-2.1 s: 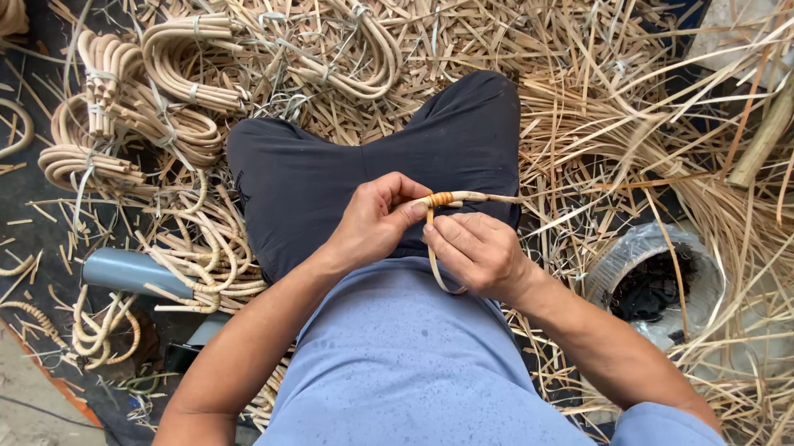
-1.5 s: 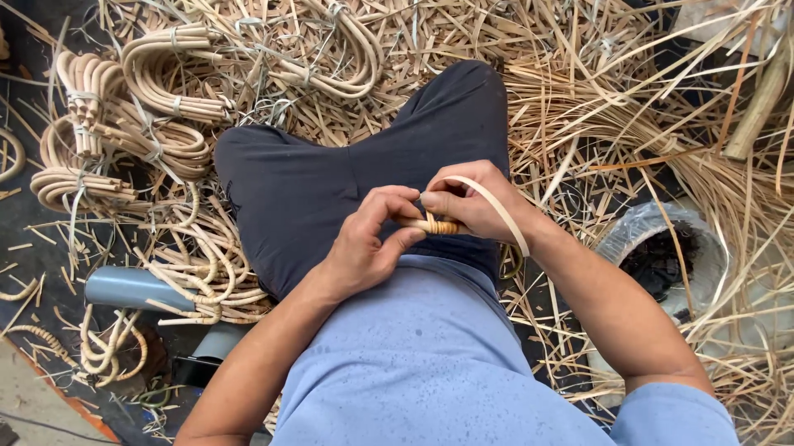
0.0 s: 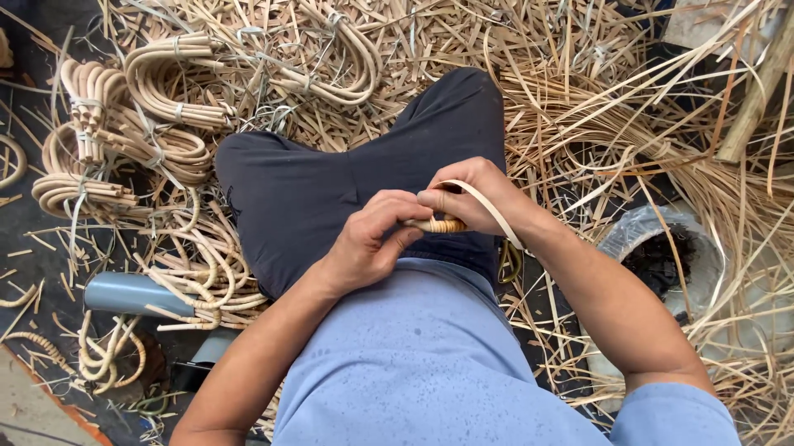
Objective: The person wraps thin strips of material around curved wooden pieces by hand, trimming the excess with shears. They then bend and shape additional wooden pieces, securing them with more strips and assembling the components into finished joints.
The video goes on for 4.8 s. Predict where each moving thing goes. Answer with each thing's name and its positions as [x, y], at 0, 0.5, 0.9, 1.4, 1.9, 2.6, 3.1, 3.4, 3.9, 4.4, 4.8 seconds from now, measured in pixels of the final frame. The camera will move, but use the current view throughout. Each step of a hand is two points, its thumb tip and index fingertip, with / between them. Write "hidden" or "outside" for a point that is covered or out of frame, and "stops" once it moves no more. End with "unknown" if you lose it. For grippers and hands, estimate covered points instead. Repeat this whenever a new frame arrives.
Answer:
U-shaped rattan piece: [438, 225] [427, 201] [423, 211] [441, 221] [431, 200] [449, 231] [445, 216] [442, 198] [431, 224] [446, 215] [450, 206]
long thin rattan strip: [485, 203] [532, 191] [514, 169] [496, 194] [537, 184] [478, 216] [499, 182] [541, 180] [452, 253] [459, 188] [530, 216]
left hand: [418, 235]/[425, 215] [410, 212]/[415, 204] [425, 213]/[430, 206] [428, 232]/[429, 208] [418, 213]/[421, 204] [439, 240]/[434, 227] [425, 224]/[428, 210] [426, 208]/[431, 200] [436, 228]/[441, 219] [432, 221]/[441, 204] [427, 215]/[434, 202]
right hand: [423, 197]/[425, 202] [577, 164]/[597, 154] [427, 232]/[427, 227] [422, 194]/[424, 201] [568, 139]/[583, 127] [439, 202]/[443, 197] [460, 185]/[460, 179] [574, 159]/[586, 145] [439, 223]/[440, 213] [432, 185]/[439, 196] [531, 186]/[514, 193]

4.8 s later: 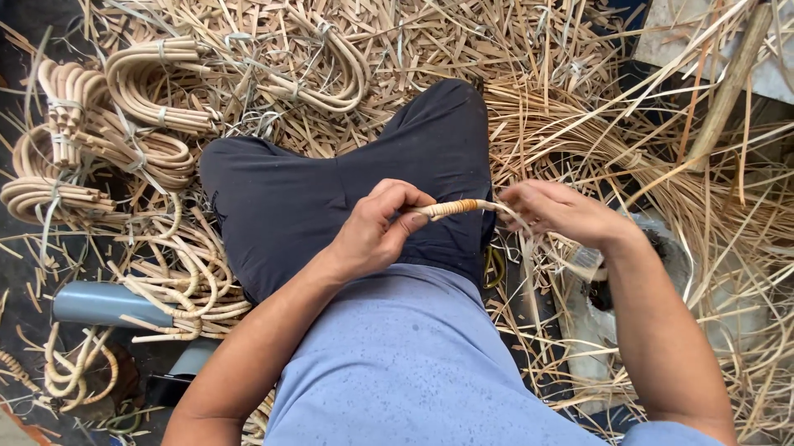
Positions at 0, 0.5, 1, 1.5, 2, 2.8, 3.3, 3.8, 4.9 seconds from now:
U-shaped rattan piece: [444, 209] [448, 197] [447, 221] [452, 210] [447, 196] [424, 169] [437, 177] [436, 173] [461, 213]
long thin rattan strip: [517, 221] [470, 238] [470, 222] [498, 188] [543, 217] [542, 196] [469, 239] [425, 201] [490, 194]
left hand: [422, 218]/[429, 205] [432, 210]/[438, 198] [438, 230]/[443, 213] [433, 217]/[441, 202] [426, 206]/[431, 193] [402, 182]/[408, 173] [421, 191]/[428, 178] [419, 184]/[427, 173] [447, 219]/[443, 205]
right hand: [518, 192]/[502, 199] [494, 215]/[493, 209] [441, 207]/[447, 196] [441, 190]/[443, 197] [564, 218]/[571, 224] [564, 221]/[561, 206] [507, 221]/[508, 205] [442, 225]/[423, 212] [451, 187]/[454, 192]

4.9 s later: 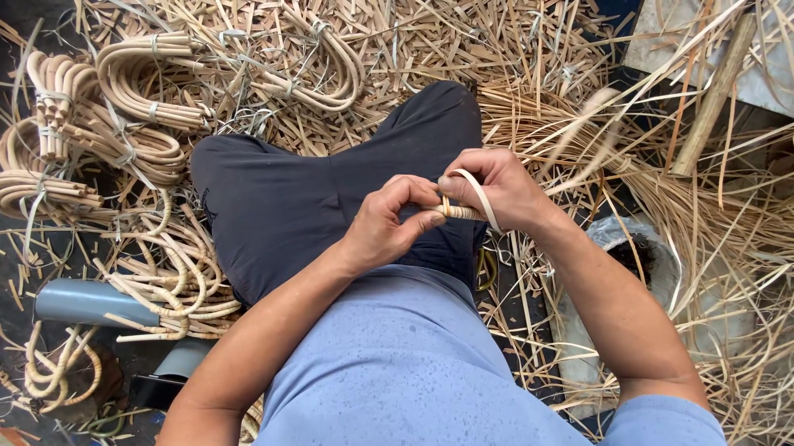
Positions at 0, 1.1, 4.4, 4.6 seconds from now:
U-shaped rattan piece: [453, 212] [452, 176] [409, 136] [398, 110]
long thin rattan strip: [480, 193] [441, 204] [447, 169] [558, 176]
left hand: [439, 218]/[434, 204] [434, 186]/[438, 181] [399, 154]/[396, 145] [384, 133]/[384, 126]
right hand: [442, 187]/[445, 192] [457, 208]/[452, 194] [624, 89]/[638, 70] [666, 208]/[682, 190]

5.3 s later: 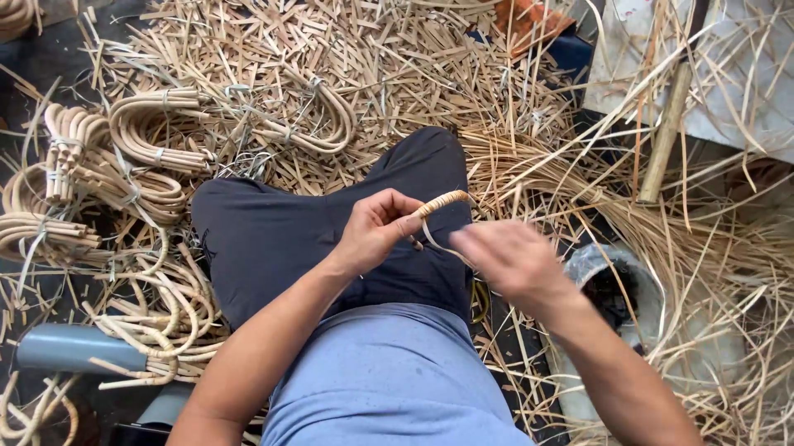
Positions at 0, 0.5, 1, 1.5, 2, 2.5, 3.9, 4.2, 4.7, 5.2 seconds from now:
U-shaped rattan piece: [431, 207] [398, 229] [393, 230] [399, 251] [413, 242] [409, 222] [341, 230] [357, 227] [370, 246] [404, 253]
long thin rattan strip: [445, 249] [407, 299] [415, 299] [429, 261] [447, 226] [461, 196] [443, 256] [407, 291] [375, 293] [436, 227]
left hand: [418, 220]/[422, 211] [386, 244]/[386, 234] [383, 244]/[386, 235] [396, 260]/[393, 249] [396, 248]/[404, 233] [392, 228]/[396, 218] [334, 247]/[338, 236] [348, 240]/[352, 229] [374, 250]/[376, 240] [391, 259]/[389, 243]
right hand: [482, 250]/[468, 233] [402, 268]/[390, 255] [396, 270]/[390, 261] [396, 244]/[397, 236] [397, 218]/[400, 219] [494, 179]/[499, 160] [489, 266]/[511, 262] [476, 287]/[487, 276] [364, 255]/[353, 252] [395, 227]/[398, 227]

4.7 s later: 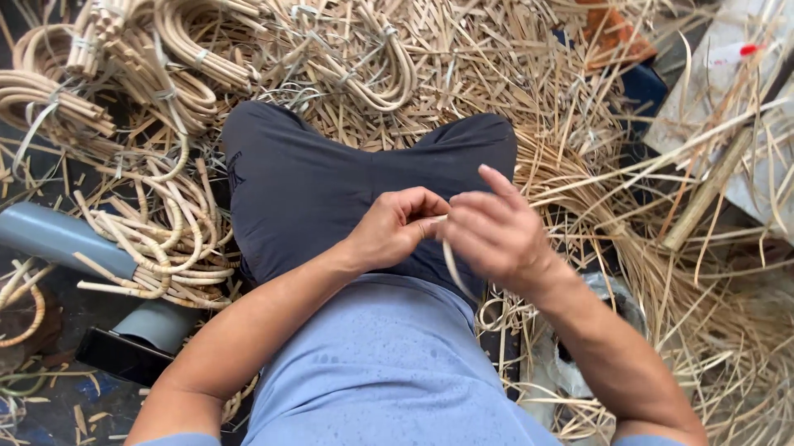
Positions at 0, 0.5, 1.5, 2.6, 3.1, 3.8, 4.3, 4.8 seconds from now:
U-shaped rattan piece: [438, 219] [484, 238] [406, 172] [453, 234] [483, 288] [464, 319] [456, 299] [461, 299]
long thin rattan strip: [453, 269] [511, 222] [473, 234] [459, 293] [469, 294] [457, 322] [452, 317] [468, 272]
left hand: [442, 224]/[445, 215] [466, 239]/[474, 224] [391, 193]/[395, 185] [441, 309]/[458, 296] [453, 300]/[471, 284] [444, 334]/[455, 316] [439, 309]/[445, 297] [444, 305]/[451, 294]
right hand: [450, 228]/[444, 222] [471, 208]/[471, 209] [496, 234]/[494, 231] [450, 307]/[462, 310] [472, 314]/[474, 298] [463, 341]/[452, 319] [456, 343]/[451, 327] [481, 257]/[491, 252]

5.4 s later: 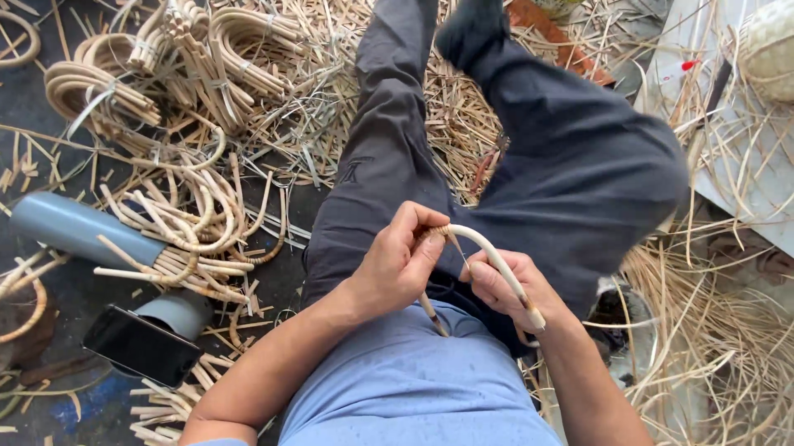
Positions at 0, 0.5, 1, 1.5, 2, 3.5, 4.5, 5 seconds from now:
U-shaped rattan piece: [450, 229] [423, 233] [399, 212] [368, 210] [370, 223] [405, 215] [416, 188] [411, 195]
long thin rattan strip: [462, 254] [422, 215] [401, 216] [388, 247] [362, 201] [408, 244] [416, 212] [415, 231]
left hand: [438, 236]/[443, 222] [412, 243]/[416, 231] [385, 222]/[386, 211] [357, 222]/[361, 209] [359, 230]/[358, 219] [391, 225]/[397, 214] [405, 195]/[411, 185] [399, 198]/[411, 192]
right hand: [474, 267]/[466, 279] [425, 204]/[429, 211] [410, 228]/[418, 222] [400, 259]/[393, 267] [382, 192]/[375, 183] [422, 255]/[410, 248] [435, 252]/[424, 243] [427, 256]/[424, 264]

